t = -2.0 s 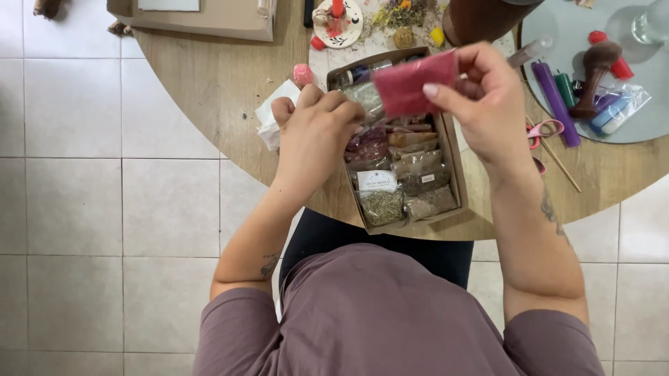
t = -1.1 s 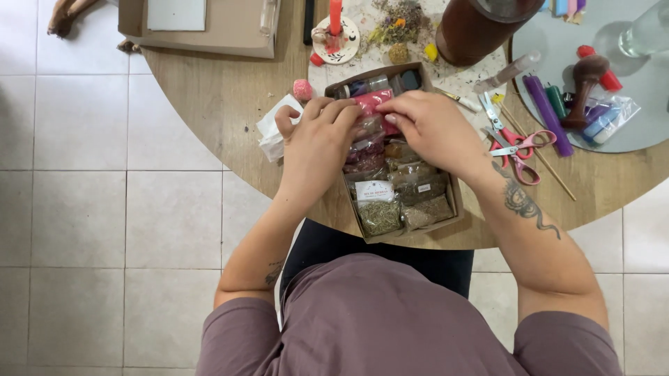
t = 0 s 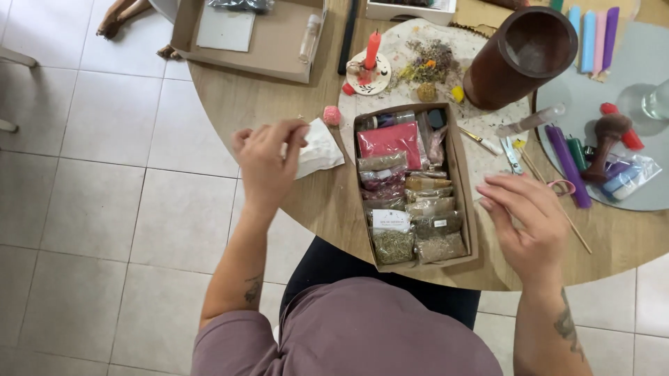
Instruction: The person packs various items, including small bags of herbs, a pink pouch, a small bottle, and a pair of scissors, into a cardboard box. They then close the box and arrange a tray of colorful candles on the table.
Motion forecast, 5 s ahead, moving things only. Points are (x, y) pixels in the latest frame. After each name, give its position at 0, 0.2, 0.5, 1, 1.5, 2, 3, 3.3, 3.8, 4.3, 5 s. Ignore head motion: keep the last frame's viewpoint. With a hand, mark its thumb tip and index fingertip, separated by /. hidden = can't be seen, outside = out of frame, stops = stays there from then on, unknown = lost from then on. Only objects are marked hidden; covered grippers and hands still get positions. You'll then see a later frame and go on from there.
clear bag of black discs: (240, 5) (240, 5) (240, 5) (250, 5) (245, 12) (361, 79) (448, 159) (444, 162) (445, 148) (438, 168) (447, 162)
left hand: (301, 129)/(304, 132) (265, 113)/(264, 131) (244, 89)/(245, 67) (231, 4)/outside (247, 23)/(233, 10) (368, 96)/(356, 60) (435, 160)/(438, 139) (430, 163)/(430, 147) (409, 161)/(399, 133) (438, 188)/(428, 174) (427, 163)/(398, 126)
right hand: (482, 197)/(482, 189) (525, 223)/(523, 218) (514, 234)/(509, 242) (519, 236)/(523, 231) (524, 236)/(529, 230) (524, 235)/(528, 230) (522, 237)/(530, 232) (456, 196)/(486, 168) (467, 163)/(475, 150) (458, 179)/(474, 171) (462, 180)/(507, 168)

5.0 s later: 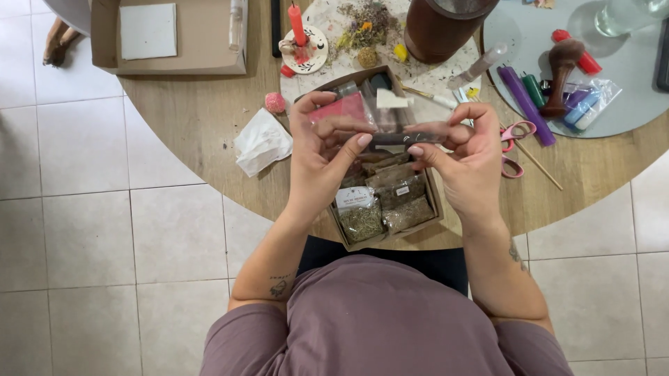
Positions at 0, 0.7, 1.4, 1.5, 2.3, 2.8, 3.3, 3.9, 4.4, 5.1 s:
clear bag of black discs: (389, 127) (381, 145) (376, 161) (371, 125) (404, 142) (390, 135) stops
pink ball: (274, 102) (274, 102) (274, 102) (274, 102) (274, 102) (274, 102) (274, 102) (274, 103) (343, 188) (343, 181)
left hand: (369, 133)/(331, 99) (369, 140)/(336, 118) (383, 174)/(386, 146) (369, 136)/(373, 121) (419, 172)/(396, 120) (306, 162)/(273, 120) (326, 161)/(305, 119) (276, 115)/(272, 88) (348, 196)/(347, 176) (319, 176)/(321, 168)
right hand: (410, 143)/(453, 121) (406, 149)/(432, 108) (399, 170)/(403, 152) (454, 147)/(474, 125) (499, 181)/(496, 156) (465, 170)/(426, 130) (423, 147)/(397, 106) (499, 157)/(474, 169) (492, 160)/(504, 156) (375, 58)/(380, 59)

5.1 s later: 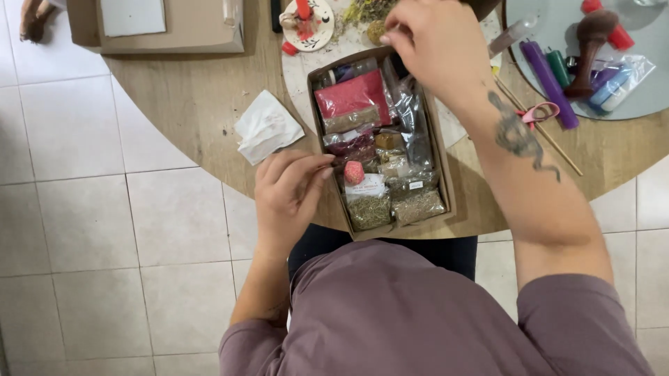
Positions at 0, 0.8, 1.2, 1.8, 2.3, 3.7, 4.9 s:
cardboard box of herb packets: (380, 142) (380, 142) (380, 142) (359, 135) (363, 132) (363, 138) (363, 138)
pink ball: (353, 172) (343, 174) (332, 168) stops
brown herb ball: (377, 32) (364, 171) (354, 165) stops
light pink scissors: (535, 114) (535, 114) (535, 114) (535, 114) (535, 114) (558, 134) (378, 172)
left hand: (327, 167)/(329, 160) (337, 178)/(341, 165) (309, 178)/(283, 128) (304, 154)/(295, 99) (314, 154)/(305, 97) (271, 169)/(284, 170) (300, 172)/(301, 151)
right hand: (384, 31)/(390, 33) (373, 181)/(361, 159) (437, 136)/(440, 88) (431, 144)/(413, 93) (419, 145)/(412, 90) (574, 126)/(543, 121) (394, 168)/(406, 108)

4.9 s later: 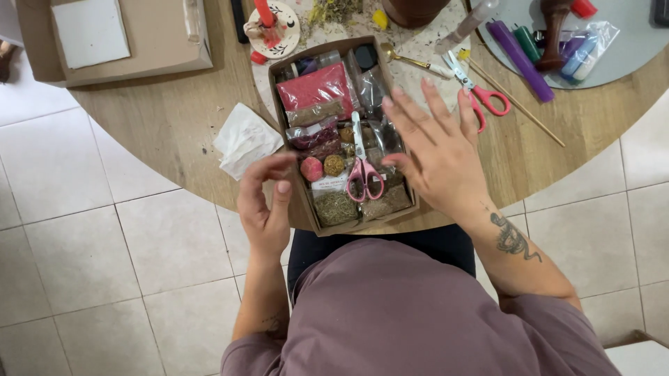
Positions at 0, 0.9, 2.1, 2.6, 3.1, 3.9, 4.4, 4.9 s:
thin wooden stick: (516, 103) (516, 103) (519, 104) (517, 100) (447, 140) (399, 132) stops
left hand: (285, 178)/(283, 157) (295, 158)/(284, 103) (425, 65)/(433, 71) (469, 73)/(453, 71) (369, 83)/(365, 76) (371, 127)/(370, 109) (275, 117)/(283, 92) (295, 156)/(299, 168)
right hand: (378, 162)/(383, 102) (406, 132)/(392, 87) (552, 117)/(546, 115) (568, 122)/(564, 125) (465, 182)/(489, 203) (391, 188)/(408, 177) (491, 74)/(475, 42) (438, 69)/(455, 73)

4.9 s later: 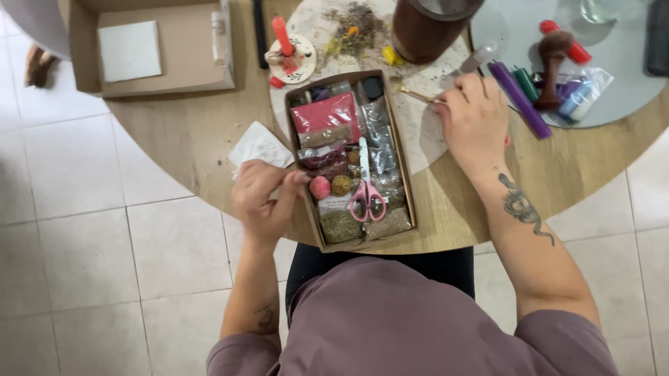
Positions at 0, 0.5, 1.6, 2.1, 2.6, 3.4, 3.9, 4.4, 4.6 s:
cardboard box of herb packets: (350, 160) (350, 160) (350, 160) (350, 160) (350, 160) (350, 160) (362, 120) stops
gold spoon with white handle: (421, 96) hidden hidden hidden (468, 28) (368, 126) stops
clear vial with pale contents: (217, 38) (217, 38) (217, 38) (217, 38) (217, 38) (217, 38) (217, 38) (217, 38) (245, 57)
left hand: (299, 173)/(303, 184) (285, 183)/(276, 207) (206, 251)/(215, 258) (168, 266)/(134, 257) (183, 207)/(187, 206) (373, 203)/(366, 173) (300, 128)/(285, 89) (289, 100)/(282, 62) (226, 15)/(228, 22)
right hand: (437, 100)/(453, 104) (492, 115)/(494, 132) unknown

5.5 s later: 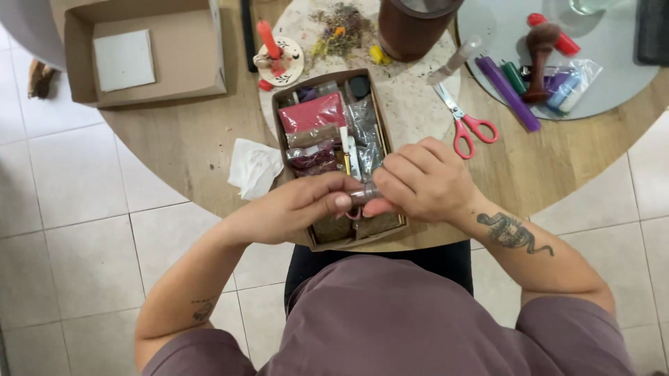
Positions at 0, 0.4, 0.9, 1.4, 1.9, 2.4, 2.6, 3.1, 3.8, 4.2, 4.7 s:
clear vial with pale contents: (362, 195) (360, 152) (351, 190) (360, 183) (352, 174) (342, 239) (340, 234) (364, 181) (375, 186) (377, 183) hidden
clear vial with pinkish contents: (455, 61) (455, 61) (387, 172) (371, 155) (348, 151) (379, 195) (390, 193) (389, 201) (387, 212) (388, 193) (388, 193)
left hand: (347, 190)/(362, 195) (360, 165)/(356, 147) (361, 203)/(368, 165) (356, 173)/(356, 150) (326, 179)/(329, 140) (322, 228)/(327, 218) (329, 224)/(327, 216) (349, 204)/(343, 196) (377, 251)/(372, 232) (379, 222)/(365, 195) (386, 230)/(372, 183)
right hand: (360, 207)/(378, 172) (394, 136)/(400, 115) (406, 181)/(395, 159) (377, 166)/(387, 147) (359, 137)/(385, 149) (367, 174)/(371, 160) (370, 175)/(384, 167) (361, 204)/(356, 175) (363, 194)/(365, 170) (384, 174)/(386, 161) (378, 141)/(369, 128)

